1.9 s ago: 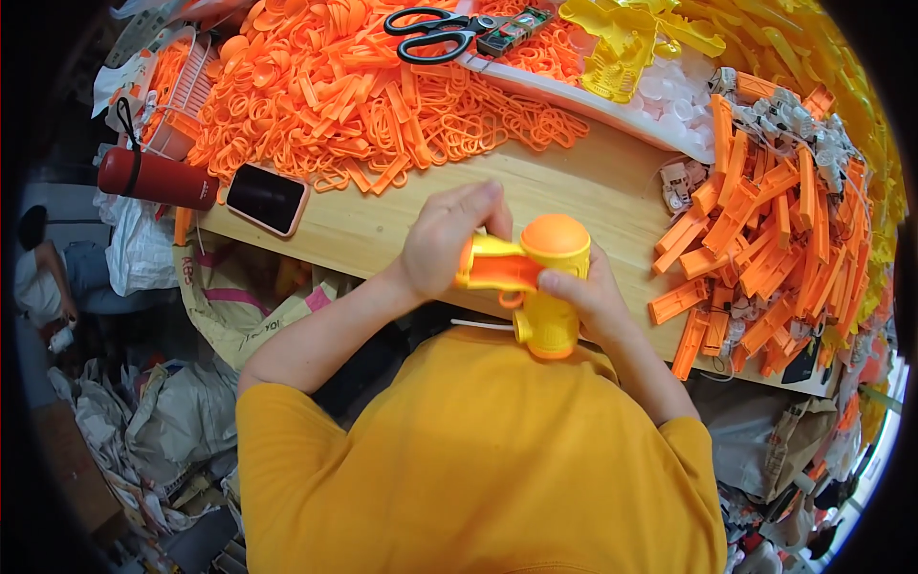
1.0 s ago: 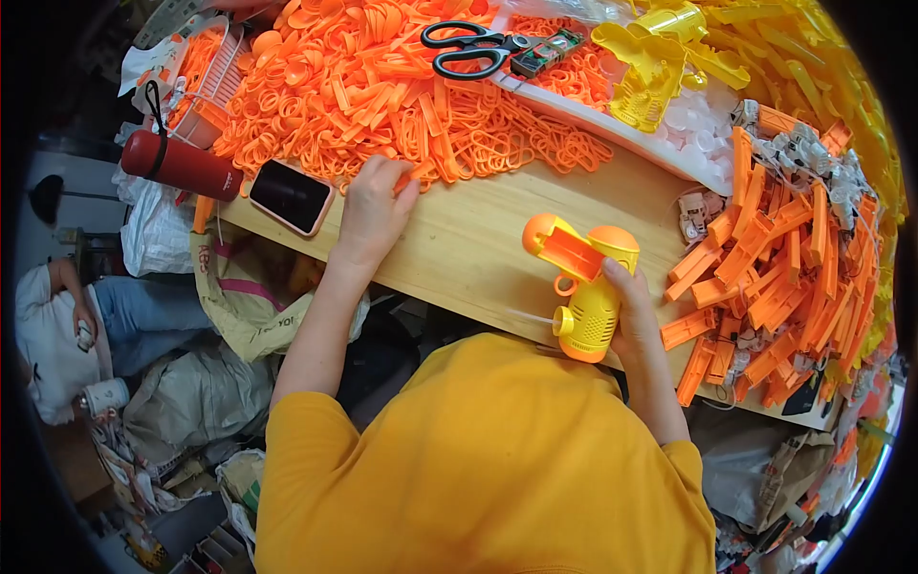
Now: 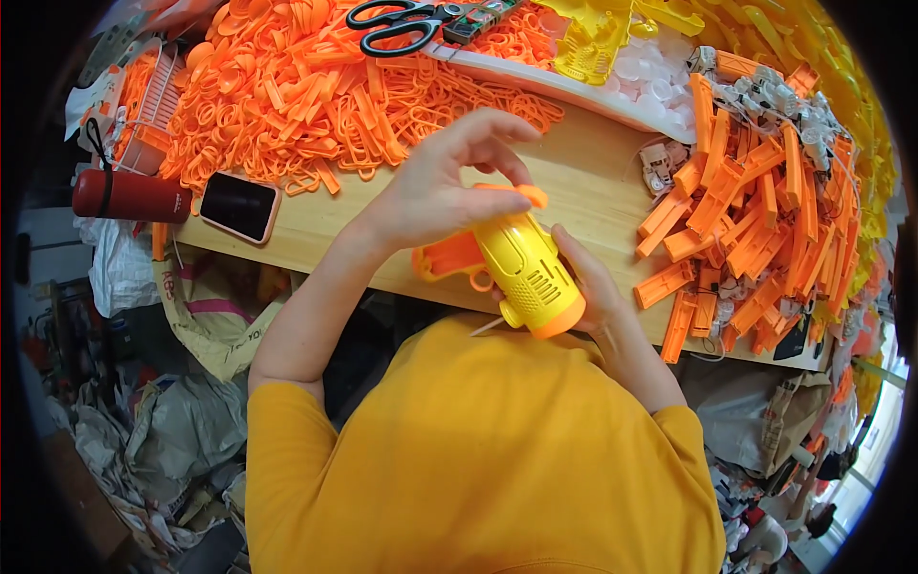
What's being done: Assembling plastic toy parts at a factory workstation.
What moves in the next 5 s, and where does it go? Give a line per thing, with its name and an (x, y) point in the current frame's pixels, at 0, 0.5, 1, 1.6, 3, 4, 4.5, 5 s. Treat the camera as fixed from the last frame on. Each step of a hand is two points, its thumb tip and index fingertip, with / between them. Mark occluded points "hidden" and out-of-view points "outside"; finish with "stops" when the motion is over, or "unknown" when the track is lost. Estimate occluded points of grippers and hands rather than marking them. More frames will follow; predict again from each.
yellow and orange toy bubble gun: (514, 261) (499, 276) (510, 274) (581, 210) (590, 194) (614, 187) (605, 190) (602, 188)
small orange top strip: (529, 195) (536, 254) (523, 238) hidden hidden hidden hidden hidden
small round orange cap: hidden hidden hidden hidden hidden (495, 186) (524, 183) (541, 200)
left hand: (524, 205)/(535, 138) (531, 248)/(560, 200) (521, 207)/(529, 178) (221, 125)/(218, 125) (230, 89)/(231, 93) (488, 177)/(496, 162) (512, 183)/(502, 152) (581, 264)/(552, 177)
right hand: (566, 208)/(494, 235) (528, 213)/(478, 237) (523, 232)/(509, 205) (627, 197)/(571, 179) (639, 188)/(590, 168) (662, 184)/(608, 151) (628, 185)/(592, 157) (616, 185)/(581, 157)

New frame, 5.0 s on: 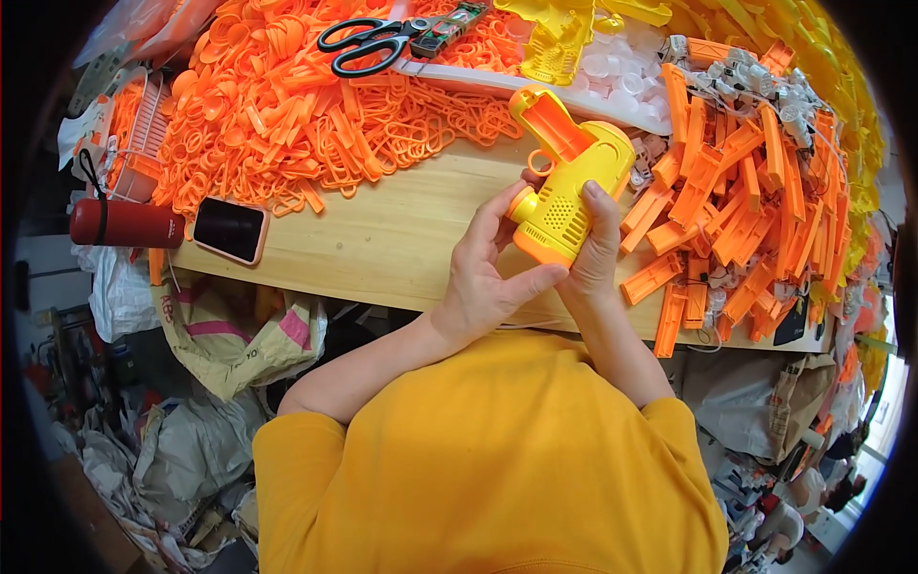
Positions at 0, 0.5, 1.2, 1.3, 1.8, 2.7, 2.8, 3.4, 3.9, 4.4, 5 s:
yellow and orange toy bubble gun: (575, 188) (584, 182) (514, 245) (486, 243) stops
small round orange cap: (516, 205) (534, 200) (519, 271) (517, 282) (507, 276) stops
orange oval label frame: hidden hidden hidden hidden (438, 113) (413, 164) (415, 163) (430, 197) (428, 199) (410, 188) (456, 176)
left hand: (559, 264)/(525, 181) (557, 259)/(542, 183) (475, 133)/(481, 119) (457, 135)/(465, 116) (441, 127)/(449, 115) (424, 164)/(411, 145) (426, 163)/(414, 145) (432, 200)/(429, 187) (436, 200)/(432, 191) (415, 193)/(412, 180) (418, 174)/(425, 155)
right hand: (589, 183)/(555, 159) (601, 178)/(575, 159) (525, 260)/(516, 214) (498, 246)/(484, 205) (825, 487)/(771, 484) unknown

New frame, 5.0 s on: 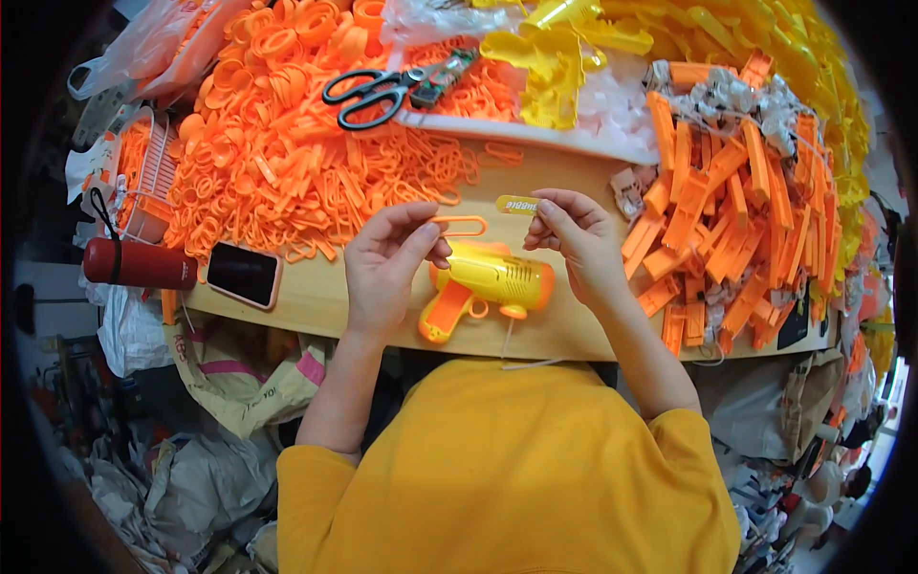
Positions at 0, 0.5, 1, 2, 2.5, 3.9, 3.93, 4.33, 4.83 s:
yellow and orange toy bubble gun: (488, 281) (488, 281) (488, 281) (488, 281) (489, 272) (525, 277) (530, 272) (465, 269) (475, 265)
small round orange cap: (512, 313) (512, 313) (512, 313) hidden hidden (568, 302) (573, 298) (448, 306) (445, 303)
orange oval label frame: (459, 225) (508, 252) (512, 257) (496, 252) (473, 274) (493, 275) (495, 271) hidden hidden
yellow printed label: (518, 205) (512, 252) (512, 257) (499, 252) (473, 274) (494, 275) (498, 271) hidden hidden
left hand: (424, 225)/(429, 206) (476, 252)/(486, 233) (480, 256)/(489, 238) (492, 268)/(501, 253) (460, 285)/(465, 266) (470, 274)/(479, 256) (478, 273)/(490, 258) (404, 206)/(404, 184) (408, 204)/(402, 194)
right hand: (545, 202)/(531, 195) (544, 258)/(530, 236) (540, 263)/(524, 240) (514, 288)/(534, 276) (506, 292)/(511, 253) (544, 312)/(558, 216) (545, 310)/(556, 214) (459, 302)/(426, 248) (446, 20)/(435, 6)

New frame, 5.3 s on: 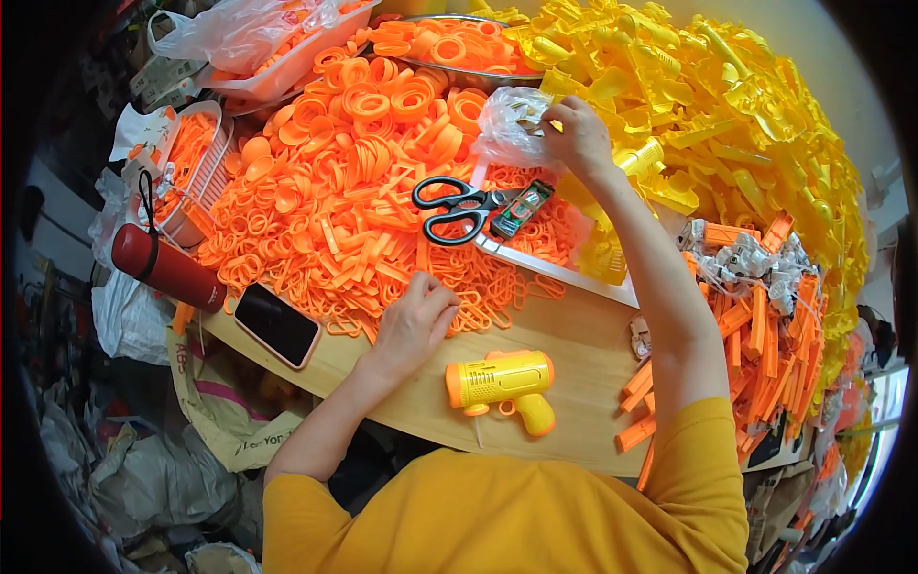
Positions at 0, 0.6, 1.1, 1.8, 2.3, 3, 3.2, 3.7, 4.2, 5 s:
yellow and orange toy bubble gun: (503, 379) (503, 379) (503, 379) (503, 379) (503, 379) (517, 377) (515, 373) (505, 376) (251, 353) hidden
orange oval label frame: hidden (462, 279) (531, 353) (540, 368) (538, 375) (523, 368) (520, 369) (514, 372) hidden hidden
yellow printed label: (554, 125) (536, 248) (539, 353) (540, 368) (538, 373) (523, 368) (520, 369) (515, 372) hidden hidden
yellow toy gun shell half: (600, 241) (600, 241) (600, 241) (600, 241) (600, 241) (600, 241) (600, 241) (600, 241) (600, 241) (609, 224)
left hand: (452, 310)/(449, 304) (456, 289)/(449, 273) (509, 355)/(521, 334) (518, 371)/(525, 355) (526, 379)/(539, 369) (513, 382)/(517, 372) (508, 379)/(511, 365) (500, 379)/(497, 343) (243, 383)/(235, 347) unknown
right hand: (546, 122)/(546, 119) (560, 247)/(560, 238) (564, 354)/(561, 340) (568, 370)/(562, 354) (547, 399)/(566, 399) (540, 364)/(538, 344) (534, 362)/(539, 346) (534, 366)/(542, 351) (585, 367)/(582, 352) (615, 249)/(636, 263)

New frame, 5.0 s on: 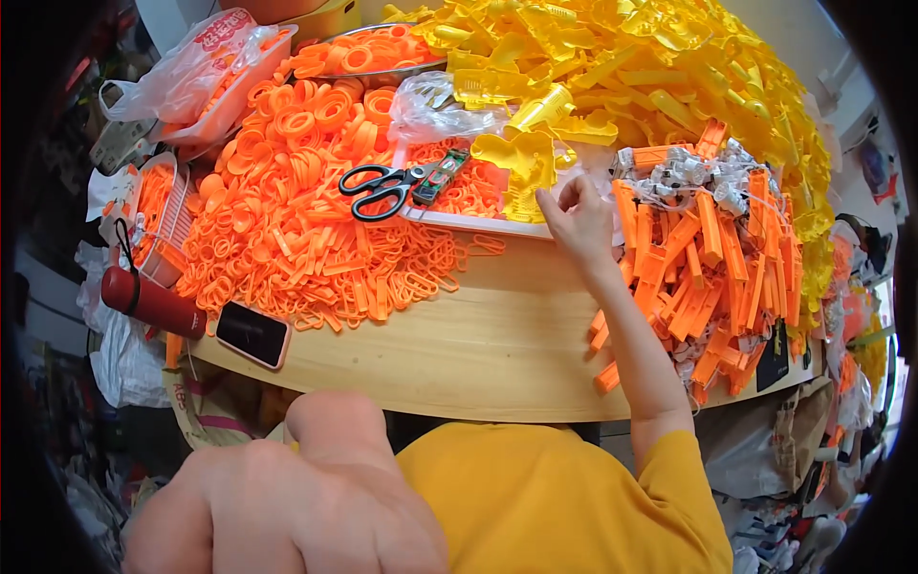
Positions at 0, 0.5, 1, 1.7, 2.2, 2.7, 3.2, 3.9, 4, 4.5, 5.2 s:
yellow toy gun shell half: (525, 169) (557, 205) (491, 341) (510, 342) (504, 336) stops
white motor wired to orange battery holder: hidden hidden hidden hidden (613, 266) (597, 223) (540, 308) (539, 317) (537, 319) (518, 327) (523, 335)
right hand: (542, 193)/(567, 202) (576, 237)/(592, 259) (514, 363)/(527, 368) (646, 266)/(668, 241) (614, 266)/(648, 241) (601, 271)/(629, 234) (590, 294)/(549, 280) (557, 309)/(546, 289) (552, 311)/(541, 294) (517, 321)/(516, 306) (504, 328)/(518, 320)

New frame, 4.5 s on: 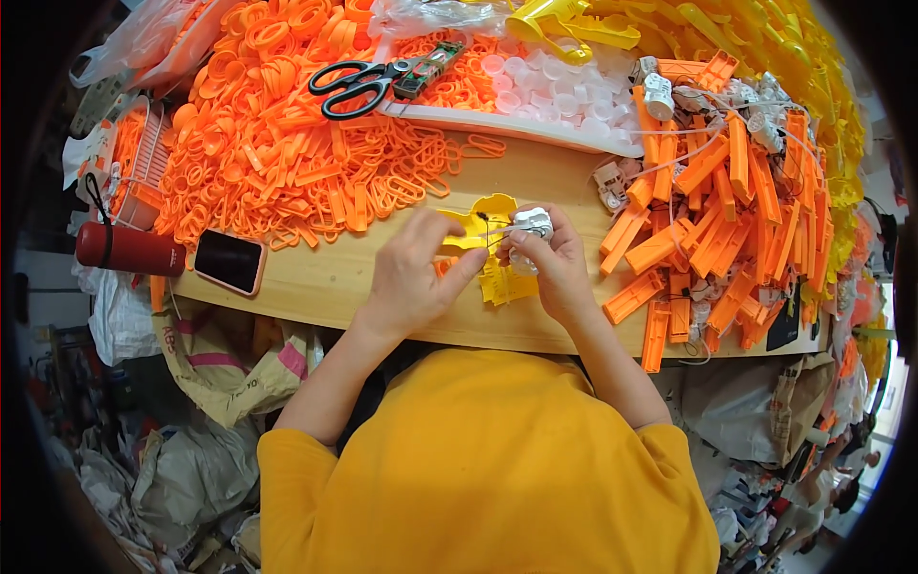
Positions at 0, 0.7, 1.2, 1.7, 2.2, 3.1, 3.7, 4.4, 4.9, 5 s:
yellow toy gun shell half: (496, 247) (496, 247) (496, 247) (496, 247) (496, 247) (496, 247) (496, 247) (501, 232) (504, 209) (505, 212)
white motor wired to orange battery holder: (516, 240) (521, 248) (519, 257) (520, 268) (487, 166) (520, 245) (520, 238) (453, 205) (442, 194) (435, 189)
left hand: (475, 250)/(461, 244) (449, 277)/(440, 264) (470, 290)/(461, 252) (484, 272)/(493, 247) (482, 204)/(473, 196) (486, 262)/(486, 254) (501, 256)/(528, 219) (477, 222)/(451, 193) (468, 208)/(442, 183) (463, 203)/(435, 179)
right hand: (514, 233)/(515, 215) (499, 240)/(516, 232) (539, 208)/(521, 223) (530, 225)/(516, 243) (453, 152)/(462, 91) (529, 251)/(529, 221) (511, 244)/(540, 197) (496, 292)/(534, 226) (482, 249)/(514, 213) (482, 249)/(518, 213)

